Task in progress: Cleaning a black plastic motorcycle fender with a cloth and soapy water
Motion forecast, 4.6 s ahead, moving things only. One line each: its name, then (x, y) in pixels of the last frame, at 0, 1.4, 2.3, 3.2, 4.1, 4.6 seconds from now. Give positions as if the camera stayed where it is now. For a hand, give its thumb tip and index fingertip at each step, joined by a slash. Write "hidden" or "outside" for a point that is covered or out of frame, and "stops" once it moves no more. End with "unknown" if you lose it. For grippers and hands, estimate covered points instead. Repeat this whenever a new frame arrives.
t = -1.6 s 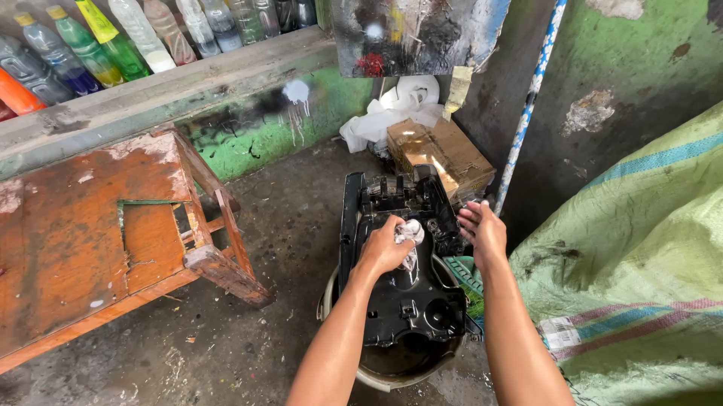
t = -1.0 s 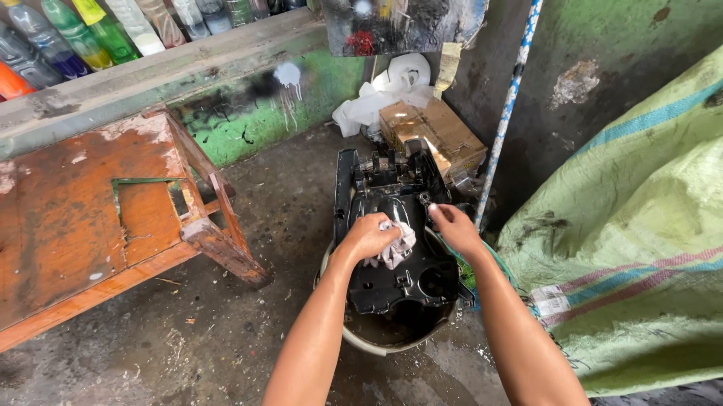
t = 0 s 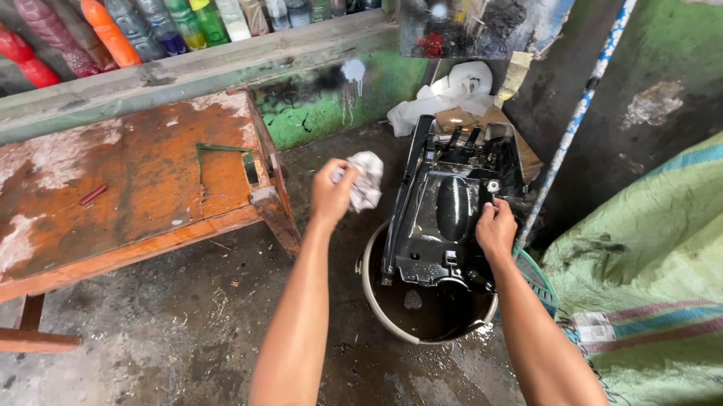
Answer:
black plastic motorcycle fender: (454, 197) (378, 188) (370, 155) (345, 139) (343, 144) (349, 142)
crumpled grayish-white cloth: (363, 180) (229, 189) stops
left hand: (358, 172)/(356, 168) (273, 187)/(277, 202) (318, 138)/(327, 169) (314, 167)/(320, 180) (311, 180)/(320, 189) (318, 183)/(324, 188)
right hand: (489, 206)/(488, 201) (413, 179)/(417, 174) (413, 170)/(414, 156) (426, 276)/(424, 286) (434, 304)/(444, 309) (410, 153)/(400, 145)

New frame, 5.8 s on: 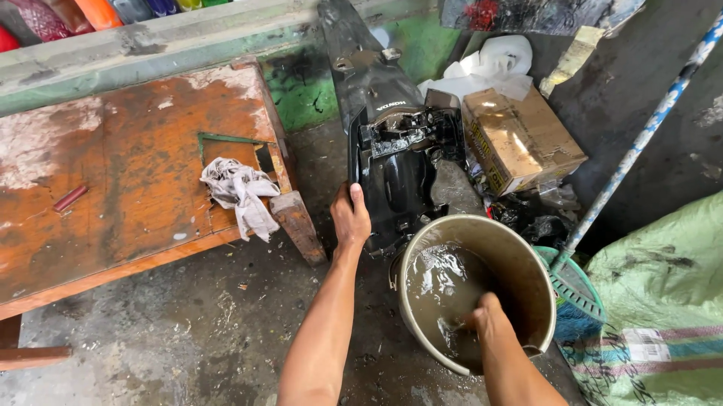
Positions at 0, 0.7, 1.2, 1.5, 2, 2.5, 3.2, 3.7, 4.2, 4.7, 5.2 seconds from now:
black plastic motorcycle fender: (393, 133) (400, 138) (409, 143) (405, 140) (408, 133) (409, 141) (403, 130) (408, 135) (418, 138) (415, 127) (413, 135)
left hand: (356, 185)/(359, 187) (352, 181)/(354, 174) (356, 188)/(358, 175) (357, 185)/(358, 173) (362, 183)/(362, 172) (367, 183)/(364, 171) (375, 189)/(368, 174) stops
right hand: (490, 303)/(480, 303) (468, 144)/(454, 140) (482, 295)/(472, 293) (492, 298)/(483, 297) (445, 142)/(430, 134) (471, 274)/(462, 271) (432, 157)/(416, 141) (450, 206)/(439, 200) (474, 294)/(469, 296) (404, 147)/(388, 131) (457, 252)/(448, 252)

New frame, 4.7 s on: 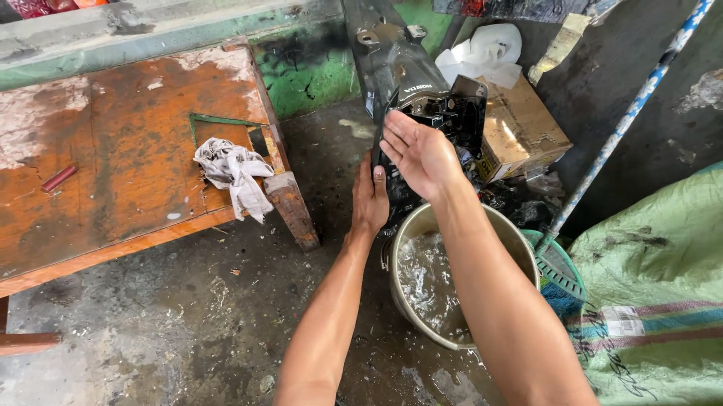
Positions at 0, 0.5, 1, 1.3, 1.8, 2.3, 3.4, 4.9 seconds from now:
black plastic motorcycle fender: (418, 108) (416, 117) (403, 113) (410, 109) (412, 79) (462, 129) (474, 135) (438, 141)
left hand: (376, 166)/(372, 149) (377, 168)/(372, 152) (371, 165)/(364, 149) (370, 160)/(364, 142) (357, 143)/(354, 120) (405, 152)/(391, 140) (445, 175)/(404, 182) (389, 171)/(379, 163)
right hand: (408, 126)/(393, 112) (454, 235)/(445, 235) (439, 229)/(435, 230) (418, 189)/(411, 180) (478, 169)/(483, 161) (508, 168)/(508, 163) (483, 189)/(477, 188) (528, 180)/(551, 150)

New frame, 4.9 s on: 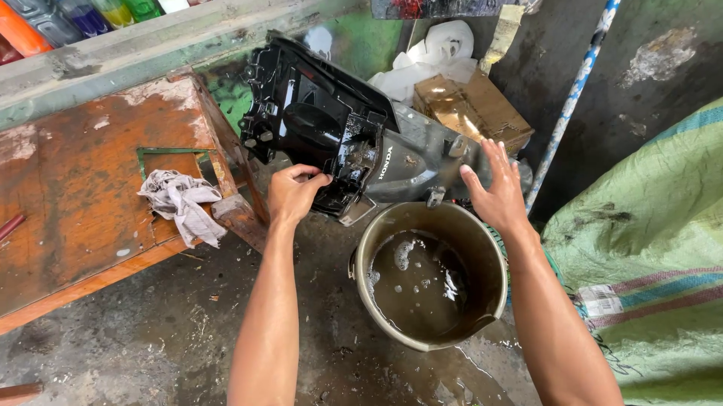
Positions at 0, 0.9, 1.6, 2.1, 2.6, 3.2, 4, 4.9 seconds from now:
black plastic motorcycle fender: (367, 147) (386, 157) (386, 160) (408, 178) (420, 188) (388, 203) (388, 203) (408, 180)
crumpled grayish-white cloth: (182, 203) (182, 203) (182, 203) (182, 203) (182, 203) (176, 195) (319, 233) (416, 186)
left hand: (328, 182)/(320, 175) (261, 150)/(263, 160) (342, 154)/(343, 162) (371, 181)/(361, 174) (334, 189)/(333, 188) (188, 211)/(172, 190) (315, 248)/(313, 238) (409, 261)/(391, 223)
right hand: (461, 173)/(481, 141) (441, 172)/(459, 157) (419, 208)/(429, 200) (441, 231)/(454, 206) (439, 220)/(437, 215) (352, 237)/(346, 238) (326, 230)/(317, 209) (407, 192)/(415, 183)

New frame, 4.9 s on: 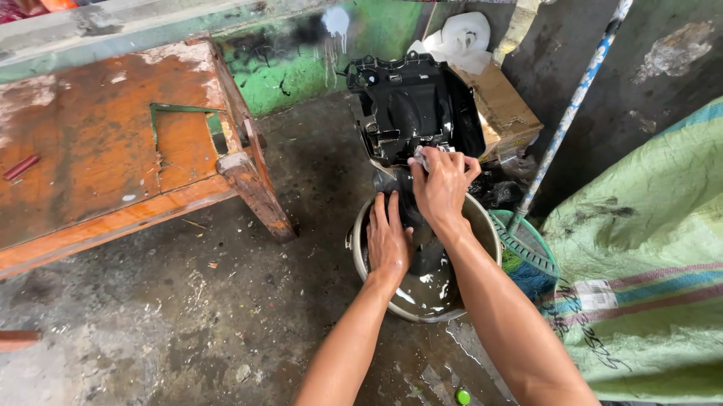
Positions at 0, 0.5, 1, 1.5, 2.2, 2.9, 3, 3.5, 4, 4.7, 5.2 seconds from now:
crumpled grayish-white cloth: (421, 158) (435, 153) (436, 163) (415, 162) (426, 156) (422, 162) (422, 163) (417, 163) (420, 161) (418, 162) (437, 155)
left hand: (410, 232)/(394, 193) (408, 234)/(394, 191) (408, 177)/(386, 138) (394, 181)/(374, 158) (396, 181)/(376, 158) (395, 180)/(378, 158) (397, 180)/(379, 158) (393, 183)/(376, 161) (395, 185)/(377, 161) (394, 182)/(375, 160) (393, 187)/(379, 155)
right hand: (412, 162)/(420, 153) (429, 170)/(425, 165) (442, 183)/(447, 159) (412, 173)/(415, 157) (424, 182)/(422, 156) (421, 167)/(415, 160) (422, 171)/(420, 159) (422, 169)/(413, 158) (419, 170)/(415, 157) (420, 172)/(413, 157) (443, 173)/(441, 154)

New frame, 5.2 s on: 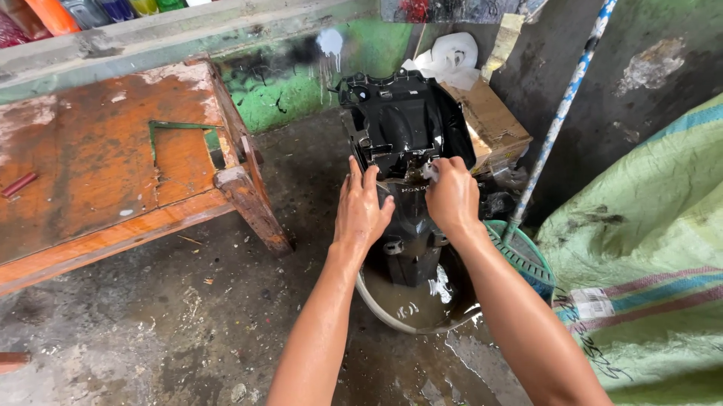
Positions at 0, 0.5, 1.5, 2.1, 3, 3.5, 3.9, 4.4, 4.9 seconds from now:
crumpled grayish-white cloth: (430, 170) (436, 171) (399, 188) (400, 188) (382, 180) (375, 180) (377, 179) (394, 187) (381, 187)
left hand: (389, 201)/(375, 170) (378, 194)/(377, 171) (370, 181)/(369, 158) (371, 178)/(367, 157) (354, 168)/(345, 162) (352, 165)/(341, 160) (354, 168)/(343, 162) stops
right hand: (436, 187)/(435, 169) (431, 188)/(421, 177) (400, 193)/(385, 179) (405, 192)/(392, 180) (383, 186)/(373, 176) (378, 184)/(365, 173) (376, 189)/(365, 175) (402, 195)/(388, 185) (385, 195)/(371, 181)

